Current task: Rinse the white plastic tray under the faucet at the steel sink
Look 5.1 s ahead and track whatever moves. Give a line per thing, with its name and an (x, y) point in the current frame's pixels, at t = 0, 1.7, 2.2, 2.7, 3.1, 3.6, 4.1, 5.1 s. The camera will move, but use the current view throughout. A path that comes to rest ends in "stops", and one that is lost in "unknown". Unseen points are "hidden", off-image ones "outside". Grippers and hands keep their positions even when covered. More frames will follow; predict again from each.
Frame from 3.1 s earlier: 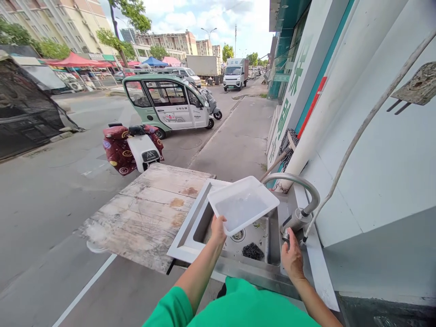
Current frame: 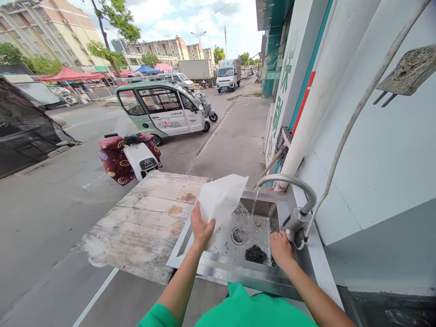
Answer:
white plastic tray: (222, 198) hidden hidden (248, 225) stops

